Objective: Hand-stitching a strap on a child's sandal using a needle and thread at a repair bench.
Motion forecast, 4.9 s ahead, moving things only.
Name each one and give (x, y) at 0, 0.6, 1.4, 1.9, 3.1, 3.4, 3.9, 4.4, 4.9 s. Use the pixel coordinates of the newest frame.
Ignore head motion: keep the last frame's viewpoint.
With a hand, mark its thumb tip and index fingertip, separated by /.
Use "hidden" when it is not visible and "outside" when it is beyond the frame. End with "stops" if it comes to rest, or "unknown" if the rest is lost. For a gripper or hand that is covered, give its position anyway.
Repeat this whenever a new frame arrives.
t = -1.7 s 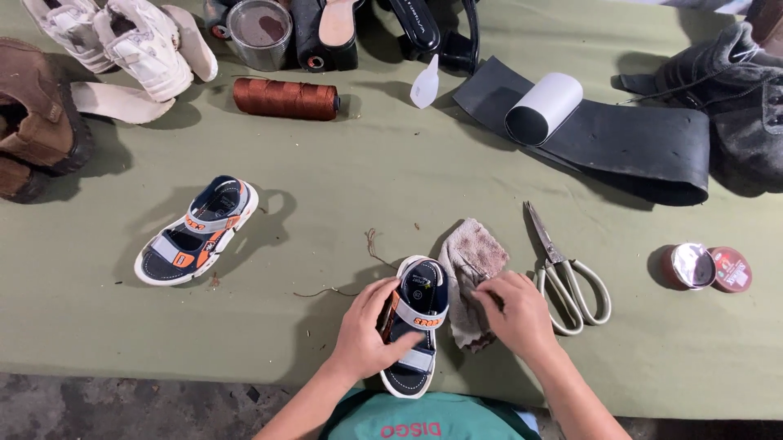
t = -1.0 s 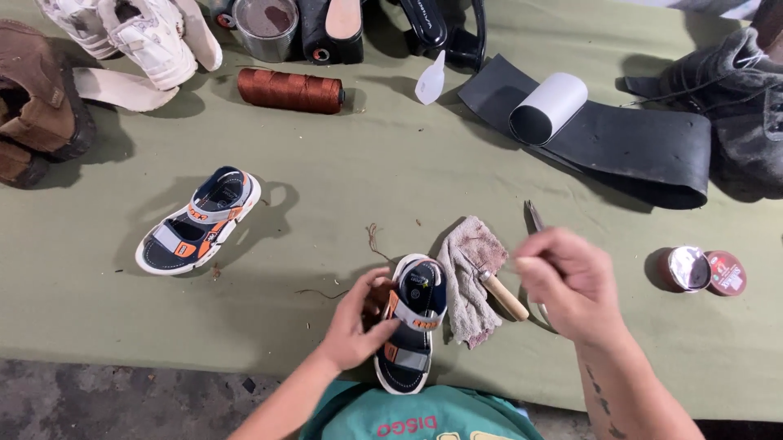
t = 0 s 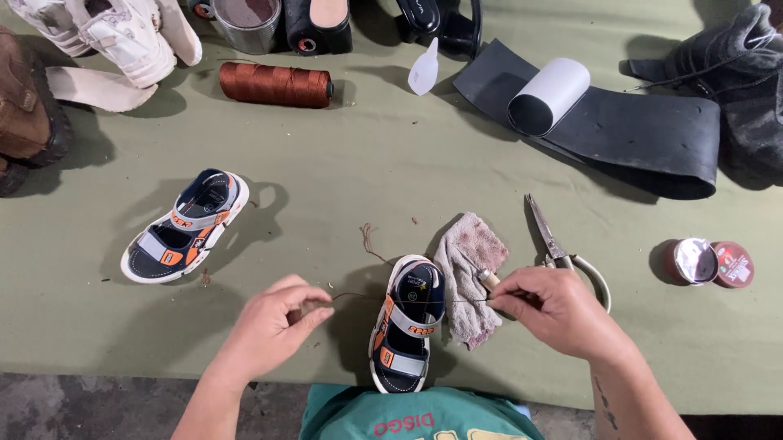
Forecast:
wooden-handled stitching awl: (493, 285) (497, 283) (506, 318) (470, 309) (445, 299) (446, 298) (447, 299) (442, 298) (446, 289)
length of brown thread: (410, 299) (384, 288) (338, 268) stops
left hand: (328, 313)/(329, 308) (361, 292)/(372, 298) (377, 288)/(385, 286) (379, 303)/(389, 302) (383, 298)/(390, 296) (383, 297)/(391, 296) (384, 297)/(391, 295) (382, 304)/(391, 305) (391, 327)/(389, 333)
right hand: (496, 298)/(493, 303) (480, 288)/(485, 272) (497, 326)/(497, 332) (474, 321)/(467, 297) (449, 305)/(449, 296) (451, 306)/(450, 293) (451, 307)/(449, 293) (445, 307)/(446, 292) (452, 302)/(443, 284)

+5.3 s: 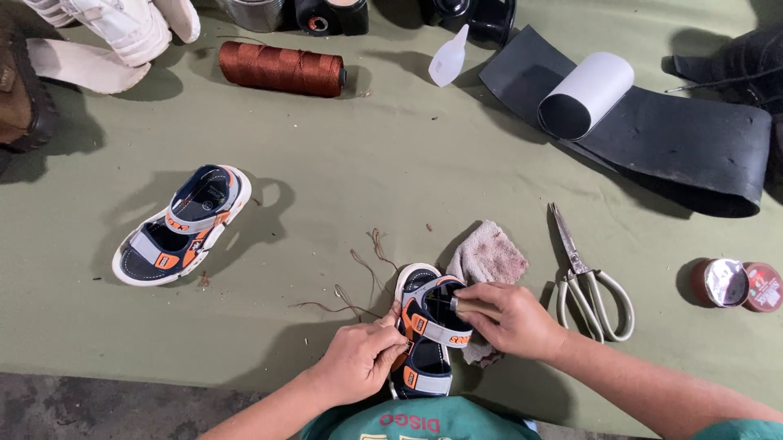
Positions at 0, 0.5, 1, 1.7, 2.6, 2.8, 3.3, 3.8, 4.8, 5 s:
child's navy and orange sandal: (426, 331) (424, 331) (423, 334) (427, 342) (427, 349) (426, 347) stops
wooden-handled stitching awl: (470, 307) (465, 314) (467, 305) (493, 324) (471, 319) (468, 317) (463, 325) (462, 317) (454, 314) (443, 313)
left hand: (401, 344)/(398, 347) (401, 339)/(387, 351) (396, 336)/(394, 342) (405, 343)/(409, 267) (392, 369)/(405, 277) (395, 361)/(402, 277) (401, 348)/(403, 274) stops
right hand: (464, 317)/(456, 295) (462, 321)/(454, 300) (459, 315)/(453, 296) (474, 334)/(474, 308) (471, 332)/(460, 309) (464, 326)/(452, 308) (454, 332)/(447, 308) (453, 326)/(446, 306) (450, 315)/(441, 305) (450, 327)/(435, 313)

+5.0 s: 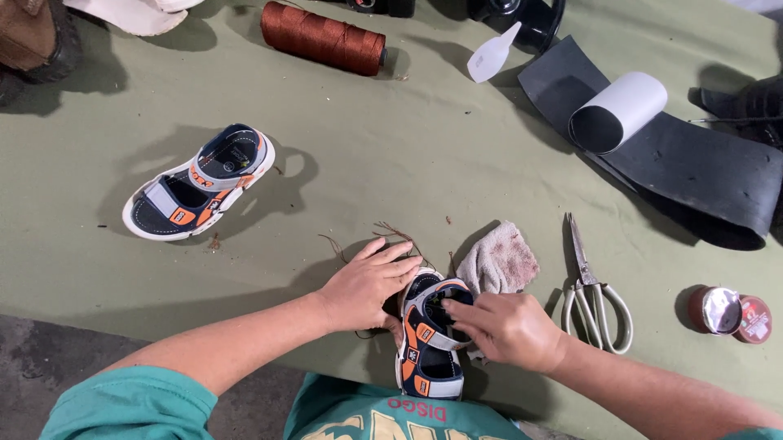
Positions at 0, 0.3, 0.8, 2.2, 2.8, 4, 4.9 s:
wooden-handled stitching awl: (455, 308) (465, 310) (455, 307) (471, 322) (466, 328) (484, 326) (471, 335)
length of brown thread: (389, 231) (389, 231) (389, 231) (389, 231) (385, 251) (377, 262) (367, 277)
left hand: (407, 341)/(417, 266) (406, 331)/(417, 266) (405, 341)/(417, 267) (408, 345)/(422, 265) (368, 291)/(372, 280) (368, 225)/(367, 239) (441, 341)/(438, 334)
right hand: (460, 323)/(448, 307) (454, 316)/(449, 299) (460, 320)/(448, 304) (463, 328)/(462, 305) (455, 331)/(463, 325) (475, 329)/(478, 314) (466, 337)/(455, 332)

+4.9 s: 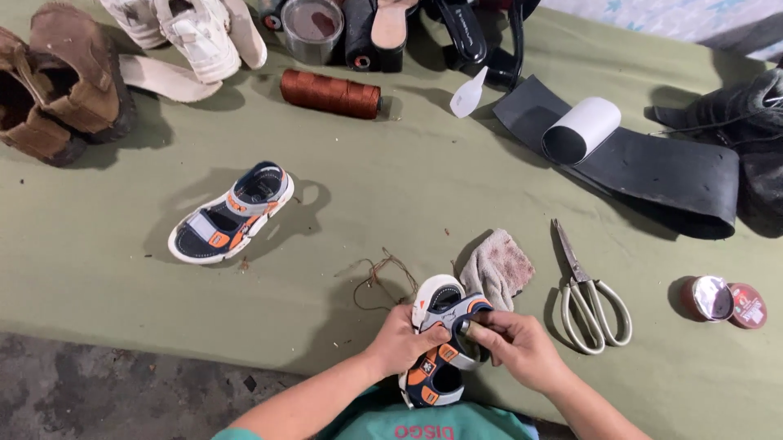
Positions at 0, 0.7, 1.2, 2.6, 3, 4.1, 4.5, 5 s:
length of brown thread: (380, 281) (380, 281) (380, 281) (395, 274) (380, 273) (380, 281) (379, 281) (391, 282)
left hand: (449, 332)/(447, 329) (453, 324)/(455, 326) (454, 326)/(458, 326) (410, 276)/(426, 260) (412, 309)/(412, 293) (424, 328)/(431, 303) (416, 328)/(417, 322) (376, 277)/(380, 278)
right hand: (473, 330)/(463, 329) (461, 337)/(466, 323) (466, 331)/(464, 326) (465, 335)/(469, 317) (469, 335)/(472, 319) (468, 343)/(471, 324) stops

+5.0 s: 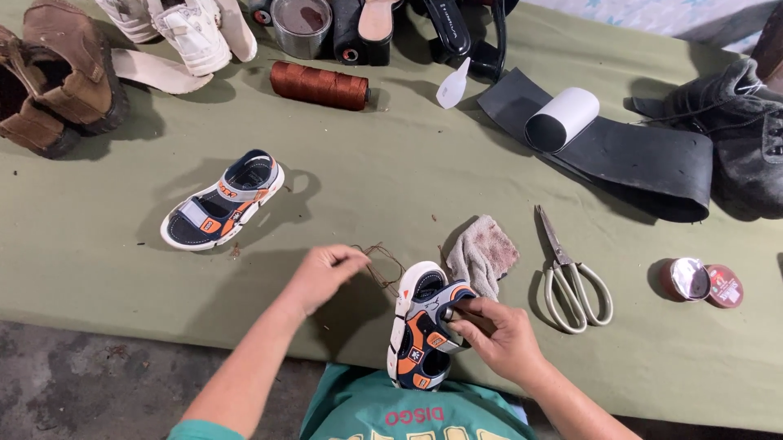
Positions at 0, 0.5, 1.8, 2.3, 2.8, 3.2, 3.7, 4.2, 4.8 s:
child's navy and orange sandal: (423, 325) (422, 334) (434, 354) (437, 356) stops
wooden-handled stitching awl: (465, 318) (459, 322) (473, 355) (478, 362) (485, 368) (490, 376) (493, 371) (495, 370) (500, 377)
left hand: (366, 261)/(371, 262) (445, 275)/(442, 263) (466, 321)/(454, 321) (465, 325)/(456, 324) (470, 331)/(461, 332) (474, 333)/(464, 333) (473, 335)/(466, 336) (470, 332)/(462, 332) (470, 330)/(462, 331)
right hand: (454, 327)/(455, 309) (453, 327)/(468, 338) (473, 361)/(495, 374) (477, 367)/(483, 379) (485, 372)/(501, 388) (491, 368)/(486, 398) (489, 377)/(516, 394) (494, 384)/(497, 359) (498, 388)/(492, 376)

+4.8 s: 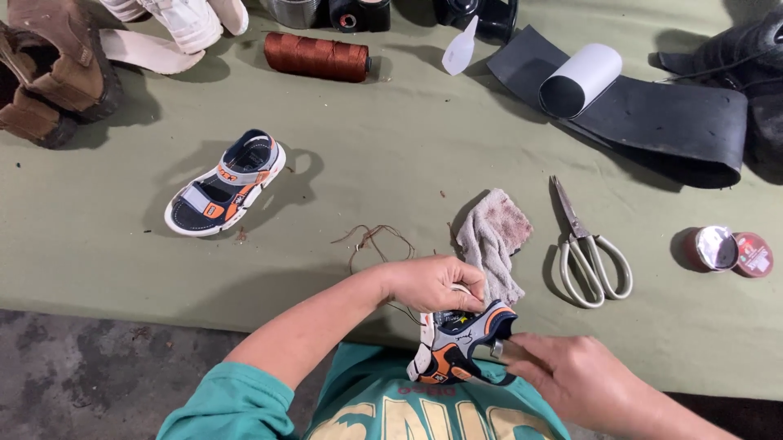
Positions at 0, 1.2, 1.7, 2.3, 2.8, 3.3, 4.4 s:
child's navy and orange sandal: (453, 336) (431, 301) stops
wooden-handled stitching awl: (513, 354) (518, 270) (524, 266) stops
left hand: (481, 307)/(472, 308) (373, 256)/(377, 244) (378, 272)/(378, 275) (361, 271)/(364, 275) (384, 266)/(387, 279) (429, 316)/(420, 261) (418, 304)/(427, 289)
right hand: (510, 365)/(504, 352) (517, 262)/(515, 250) (452, 324)/(435, 315) (447, 342)/(428, 334) (451, 338)/(429, 333) (485, 288)/(474, 281) (437, 274)/(445, 275)

